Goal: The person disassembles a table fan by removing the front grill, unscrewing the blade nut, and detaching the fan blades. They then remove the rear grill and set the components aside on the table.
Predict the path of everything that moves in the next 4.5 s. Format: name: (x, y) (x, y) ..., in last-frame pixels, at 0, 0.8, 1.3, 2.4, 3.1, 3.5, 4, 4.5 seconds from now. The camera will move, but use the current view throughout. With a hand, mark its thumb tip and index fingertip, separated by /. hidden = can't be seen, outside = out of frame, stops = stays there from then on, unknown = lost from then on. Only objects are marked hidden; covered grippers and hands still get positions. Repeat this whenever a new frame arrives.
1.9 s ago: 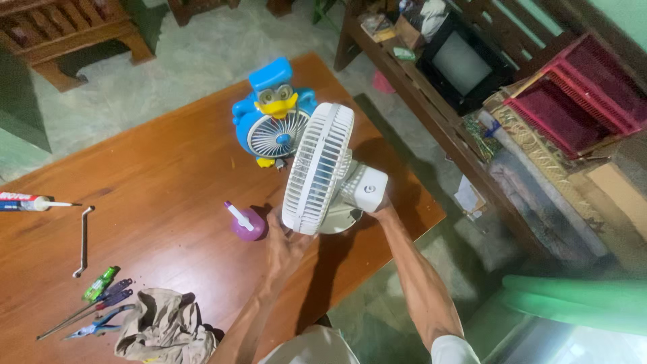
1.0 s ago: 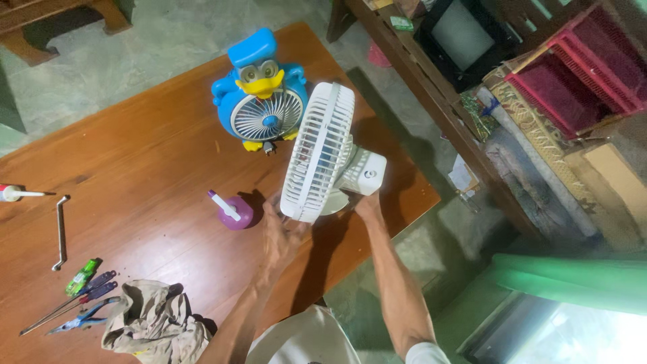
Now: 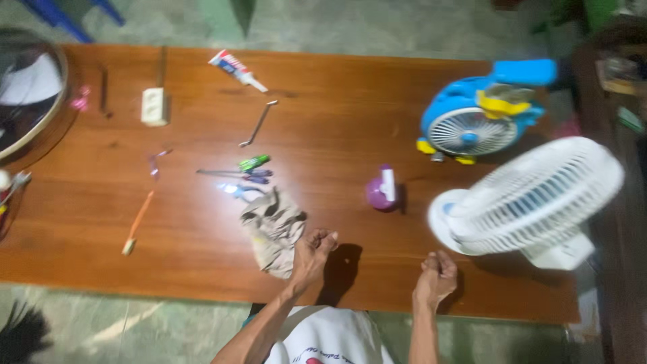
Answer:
beige cloth rag: (274, 229) (261, 225) (300, 238) (313, 229) stops
small green bottle: (254, 162) (254, 162) (254, 162) (246, 164) (254, 149) (329, 128) stops
left hand: (333, 236)/(334, 239) (195, 242)/(200, 238) (198, 233)/(204, 238) (168, 205)/(175, 204) (241, 160)/(249, 150) (274, 143)/(276, 131) (268, 141)/(270, 135) (238, 136)/(237, 136)
right hand: (431, 255)/(437, 252) (262, 237)/(265, 220) (311, 230)/(324, 217) (249, 158)/(267, 161) (254, 155)/(272, 145) (323, 133)/(343, 120) (320, 135)/(345, 125) (247, 95)/(256, 87)

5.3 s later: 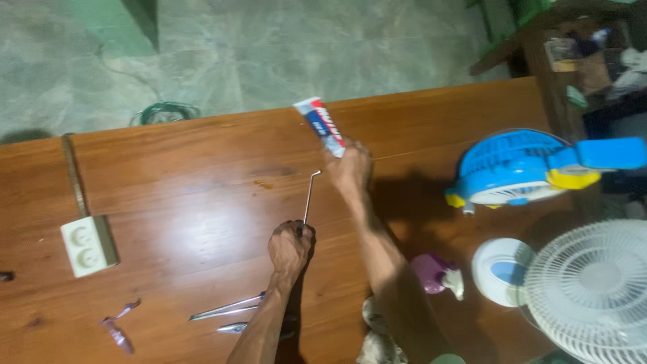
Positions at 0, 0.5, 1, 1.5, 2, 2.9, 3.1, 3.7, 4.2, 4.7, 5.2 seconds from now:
silver offset wrench: (309, 199) (347, 189) (348, 185) (359, 185) stops
Motul grease tube: (323, 127) (381, 149) (394, 150) stops
orange toothbrush: outside outside outside outside outside (371, 297) (388, 294) (407, 282) (408, 302) stops
blue-handled pliers: (241, 329) (241, 329) (241, 329) (241, 329) (241, 329) (241, 329) (321, 311) (377, 310) (385, 302) stops
pair of purple-handled screwdrivers: (235, 306) (235, 306) (235, 306) (235, 306) (235, 306) (281, 285) (311, 281) (376, 272) (389, 273) stops
left hand: (306, 228)/(304, 229) (338, 215)/(341, 213) (195, 313)/(189, 308) outside outside (268, 294)/(269, 279) (302, 285)/(304, 273) (381, 279)/(381, 271) (308, 325)/(311, 308) outside/(94, 363) (24, 346)/(32, 333)
right hand: (326, 153)/(339, 145) (375, 173)/(387, 173) (331, 235)/(337, 241) (217, 344)/(217, 335) outside (370, 318)/(371, 314) (387, 314)/(389, 309) (399, 301)/(402, 295) (387, 305)/(391, 300) (188, 319)/(197, 311) (14, 269)/(30, 257)

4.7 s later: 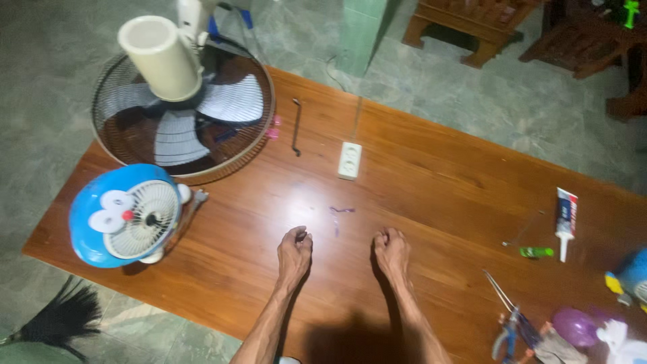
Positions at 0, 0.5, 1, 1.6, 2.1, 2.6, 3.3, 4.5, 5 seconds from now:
black offset wrench: (297, 127) (297, 127) (296, 121) (430, 194) (513, 240) (516, 239) (512, 241) (495, 242) (495, 242)
left hand: (309, 235)/(305, 228) (275, 193)/(275, 190) (276, 188)/(277, 184) (375, 231)/(376, 226) (463, 267)/(456, 260) (458, 264)/(449, 258) (429, 268)/(426, 259) (202, 252)/(195, 244) (137, 245)/(97, 240)
right hand: (380, 234)/(382, 234) (297, 146)/(303, 145) (296, 143)/(299, 145) (420, 221)/(421, 223) (494, 259)/(498, 258) (500, 257)/(503, 257) (497, 263)/(501, 264) (283, 246)/(288, 240) (231, 227)/(236, 222)

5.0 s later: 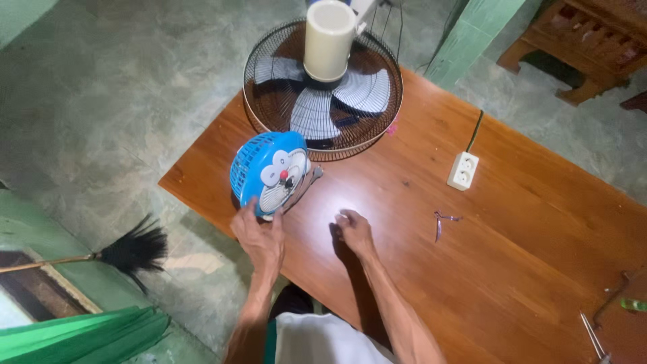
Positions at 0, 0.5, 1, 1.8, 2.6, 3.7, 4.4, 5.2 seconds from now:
blue Doraemon fan: (271, 174) (276, 179) (254, 176) (245, 162) stops
large Sanex fan with black grill: (323, 83) (323, 83) (323, 83) (323, 83) (340, 76) (351, 69) (384, 80) (599, 273)
left hand: (280, 212)/(254, 198) (269, 203)/(249, 184) (247, 199)/(227, 184) (330, 167)/(314, 168) (314, 152)/(308, 149) (320, 167)/(322, 148) (348, 155)/(309, 130) (518, 357)/(527, 298)
right hand: (338, 217)/(339, 213) (304, 203)/(307, 192) (280, 199)/(283, 188) (384, 100)/(379, 104) (373, 33)/(365, 42) (341, 46)/(372, 19) (436, 68)/(475, 64) (589, 313)/(575, 286)

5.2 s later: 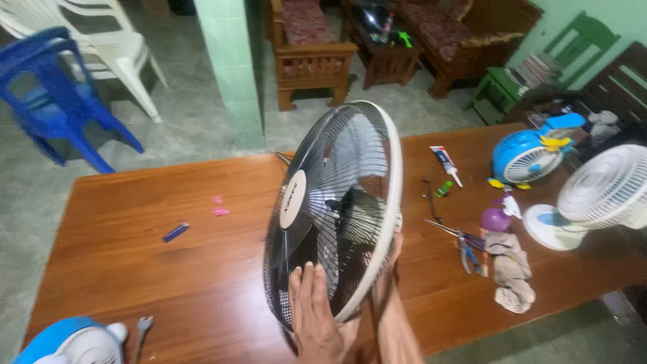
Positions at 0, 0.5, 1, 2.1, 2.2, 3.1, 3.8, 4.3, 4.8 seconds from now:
large Sanex fan with black grill: (334, 217) (383, 203) (389, 204) (297, 244) (296, 247) (303, 252) (301, 245) (320, 251) (337, 253)
left hand: (359, 305)/(314, 271) (416, 264)/(415, 236) (411, 281)/(402, 245) (279, 339)/(249, 317) (277, 342)/(248, 319) (230, 341)/(225, 318) (221, 295)/(241, 287) (236, 299)/(249, 295) (256, 295)/(258, 284)
right hand: (396, 224)/(382, 213) (427, 236)/(407, 227) (420, 229)/(396, 221) (346, 245)/(331, 243) (349, 240)/(330, 239) (390, 198)/(377, 206) (372, 212)/(364, 209) (419, 228)/(410, 231) (443, 259)/(426, 244)

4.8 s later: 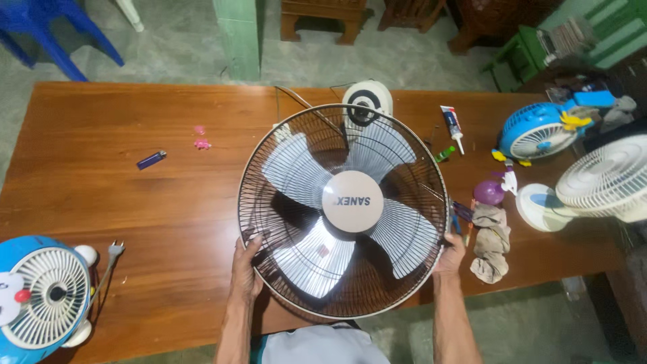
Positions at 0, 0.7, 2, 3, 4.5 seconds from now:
large Sanex fan with black grill: (347, 209) (346, 193) (354, 205) (336, 209) (331, 185)
left hand: (258, 237)/(260, 225) (230, 221)/(259, 213) (283, 257)/(258, 255) (250, 239)/(239, 239) (423, 221)/(395, 183)
right hand: (449, 233)/(434, 216) (447, 227)/(453, 204) (416, 121)/(404, 129) (406, 142)/(405, 141) (420, 233)/(432, 224)

